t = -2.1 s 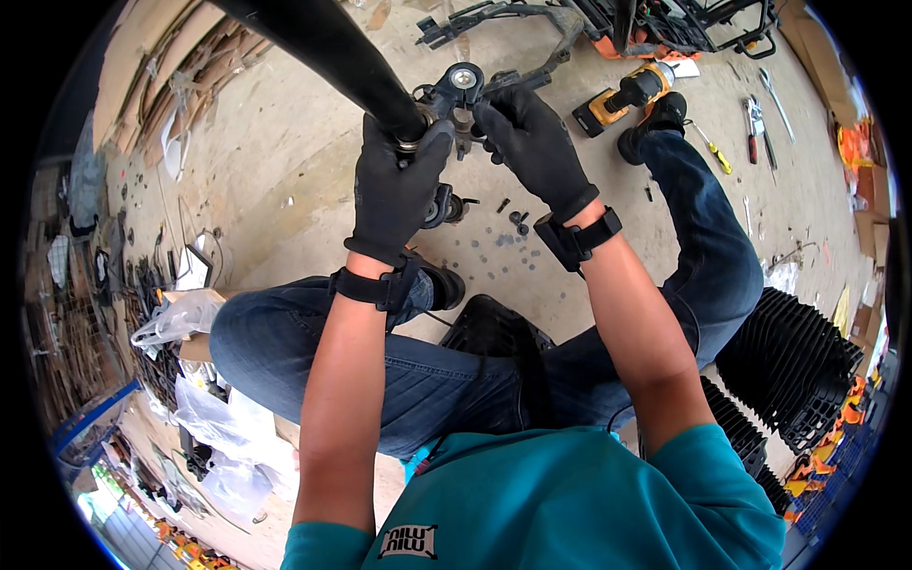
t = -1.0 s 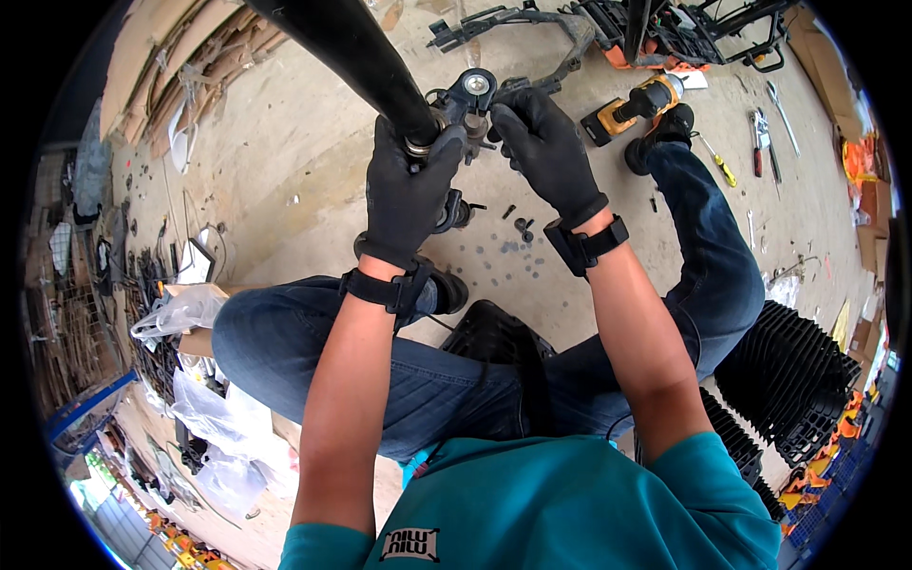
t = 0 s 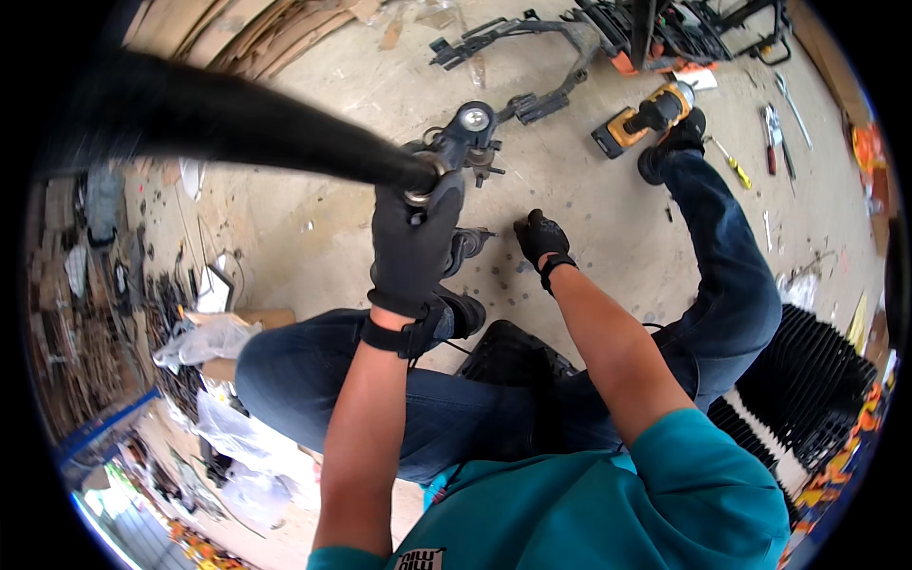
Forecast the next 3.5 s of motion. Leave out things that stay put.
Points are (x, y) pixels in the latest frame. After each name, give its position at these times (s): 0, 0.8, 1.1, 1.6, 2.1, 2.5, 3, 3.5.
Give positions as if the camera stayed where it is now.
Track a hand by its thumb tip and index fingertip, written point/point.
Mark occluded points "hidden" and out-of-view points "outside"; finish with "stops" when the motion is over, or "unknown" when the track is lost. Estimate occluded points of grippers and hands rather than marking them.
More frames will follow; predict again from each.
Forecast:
black scooter front fork with steering tube: (420, 180) (416, 169) (405, 166) (399, 167) (414, 167) (426, 169) (434, 167) (433, 172)
small black bolt: (518, 206) (517, 156) (495, 145) (488, 150) (488, 146) (488, 147) (498, 147) (495, 146)
left hand: (450, 187)/(429, 160) (438, 175)/(429, 154) (424, 168)/(415, 149) (423, 169)/(411, 149) (446, 171)/(423, 154) (463, 174)/(435, 157) (442, 189)/(441, 155) (442, 190)/(439, 151)
right hand: (517, 226)/(530, 222) (529, 150)/(524, 144) (507, 137)/(499, 126) (493, 149)/(489, 142) (496, 149)/(490, 142) (506, 150)/(498, 143) stops

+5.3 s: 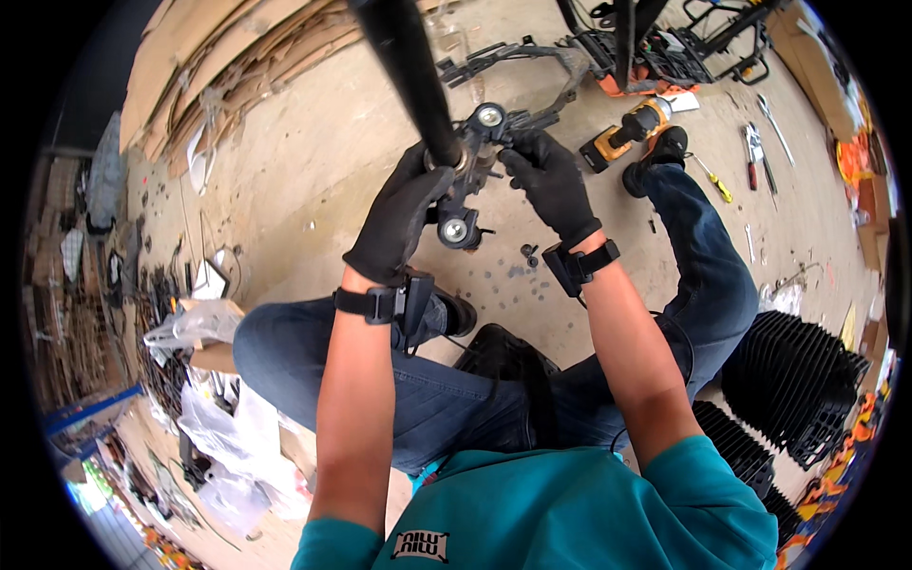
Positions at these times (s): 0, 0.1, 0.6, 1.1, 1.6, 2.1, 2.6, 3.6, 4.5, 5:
black scooter front fork with steering tube: (449, 157) (446, 156) (425, 157) (438, 161) (446, 164) (436, 167) (438, 165) (455, 162) (475, 160) (478, 157)
left hand: (442, 168)/(453, 145) (439, 171)/(448, 145) (433, 166)/(441, 157) (450, 164)/(454, 164) (463, 167)/(462, 166) (468, 167)/(477, 166) (466, 168)/(479, 167) (472, 151)/(443, 81) (548, 79)/(553, 60) (547, 45)/(558, 10)
right hand: (506, 155)/(505, 146) (509, 157)/(507, 143) (494, 225)/(492, 234) (506, 217)/(476, 232) (509, 221)/(488, 229) (478, 250)/(493, 226) (472, 248)/(489, 229) (473, 249)/(488, 226) (473, 252)/(489, 229) (478, 254)/(488, 230)

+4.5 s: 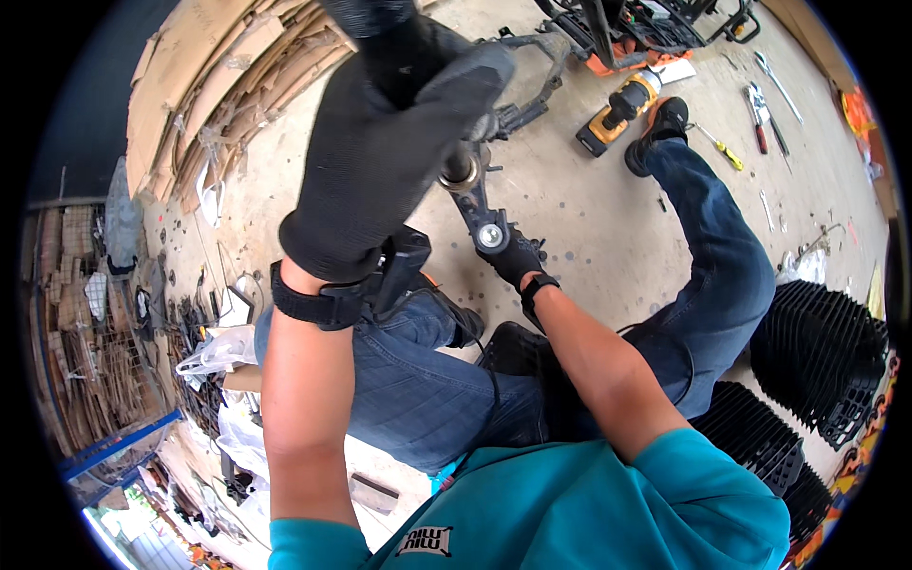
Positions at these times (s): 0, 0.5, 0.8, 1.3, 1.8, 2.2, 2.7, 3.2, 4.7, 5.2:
black scooter front fork with steering tube: (457, 168) (457, 167) (437, 197) (417, 204) (444, 174) (439, 175) (442, 175) (442, 174) (461, 165) (460, 162)
left hand: (472, 91)/(480, 67) (440, 65)/(457, 17) (438, 62)/(449, 19) (418, 75)/(441, 31) (410, 94)/(438, 29) (409, 81)/(427, 21) (418, 81)/(438, 27) (432, 79)/(431, 27) (383, 190)/(383, 165) (472, 215)/(487, 204)
right hand: (480, 255)/(494, 229) (484, 257)/(493, 231) (508, 259)/(509, 236) (521, 217)/(509, 189) (498, 256)/(490, 221) (492, 259)/(490, 223) (492, 256)/(488, 225) (493, 255)/(493, 226) (508, 223)/(504, 200) (516, 223)/(509, 207)

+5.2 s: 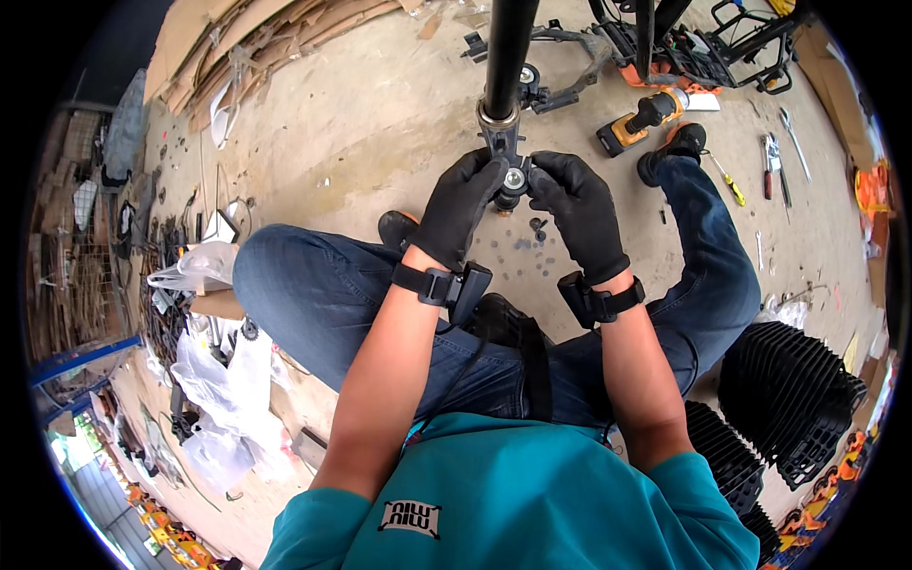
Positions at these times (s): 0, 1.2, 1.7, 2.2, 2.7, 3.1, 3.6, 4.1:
black scooter front fork with steering tube: (499, 111) (482, 124) (477, 124) (488, 117) (487, 107) (493, 107) (479, 117) (479, 119)
left hand: (499, 161)/(513, 158) (502, 180)/(512, 172) (499, 179)/(510, 171) (504, 167)/(518, 165) (479, 149)/(508, 151) (483, 153)/(508, 148) (489, 164)/(502, 153) (493, 169)/(501, 153)
right hand: (539, 179)/(533, 165) (509, 145)/(503, 135) (512, 145)/(504, 134) (530, 159)/(525, 164) (527, 185)/(522, 172) (497, 195)/(515, 165) (501, 202)/(517, 158) (503, 208)/(519, 160)

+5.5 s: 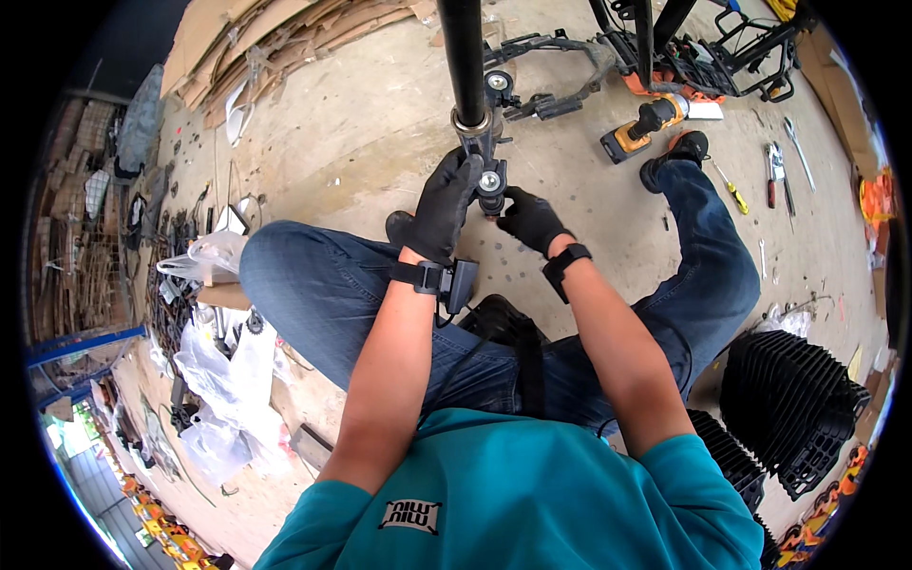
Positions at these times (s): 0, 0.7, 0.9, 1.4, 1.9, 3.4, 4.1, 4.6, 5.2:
black scooter front fork with steering tube: (472, 120) (467, 116) (465, 117) (473, 118) (456, 129) (454, 134) stops
left hand: (473, 158)/(484, 150) (473, 165)/(484, 152) (476, 169)/(486, 155) (477, 166)/(488, 153) (479, 175)/(483, 161) (465, 170)/(477, 158) (462, 167)/(466, 153) (469, 172)/(476, 163) (485, 186)/(493, 173)
right hand: (497, 218)/(502, 196) (498, 190)/(499, 173) (497, 192)/(500, 173) (491, 192)/(500, 164) (496, 197)/(496, 159) (513, 185)/(503, 169) (508, 182)/(499, 161) (510, 180)/(501, 167) (511, 184)/(502, 179)

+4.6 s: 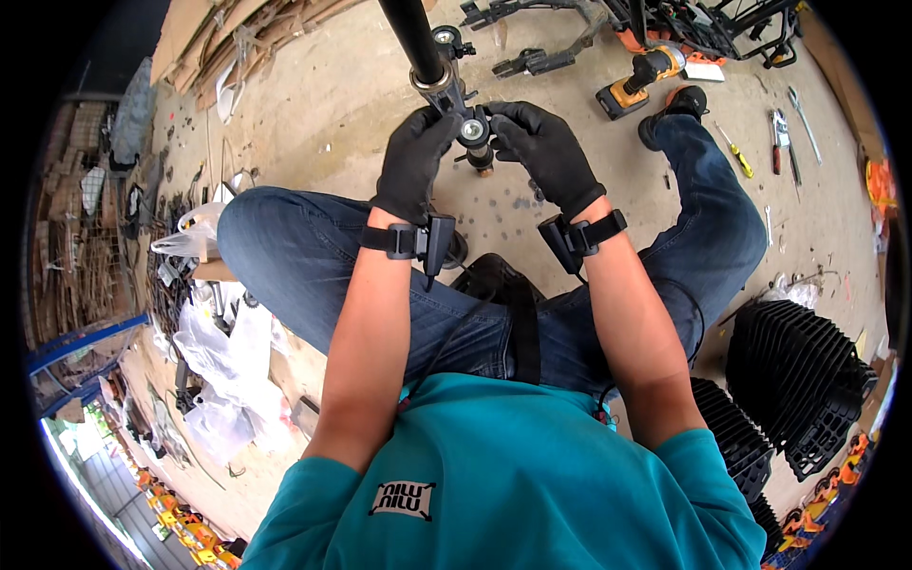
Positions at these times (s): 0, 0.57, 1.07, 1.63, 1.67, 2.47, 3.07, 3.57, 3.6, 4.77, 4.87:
left hand: (456, 117)/(464, 109) (473, 129)/(481, 118) (472, 130)/(481, 117) (455, 118)/(470, 108) (456, 118)/(470, 108) (453, 128)/(459, 117) (458, 127)/(465, 116) (461, 127)/(467, 117) (462, 127)/(468, 118) (456, 130)/(460, 119) (456, 130)/(459, 120)
right hand: (499, 124)/(490, 113) (500, 128)/(492, 124) (495, 127)/(489, 119) (510, 110)/(489, 114) (510, 111)/(490, 114) (528, 176)/(537, 189) (520, 172)/(524, 182) (487, 88)/(472, 81) (486, 88)/(471, 80) (502, 145)/(498, 151) (502, 146)/(498, 152)

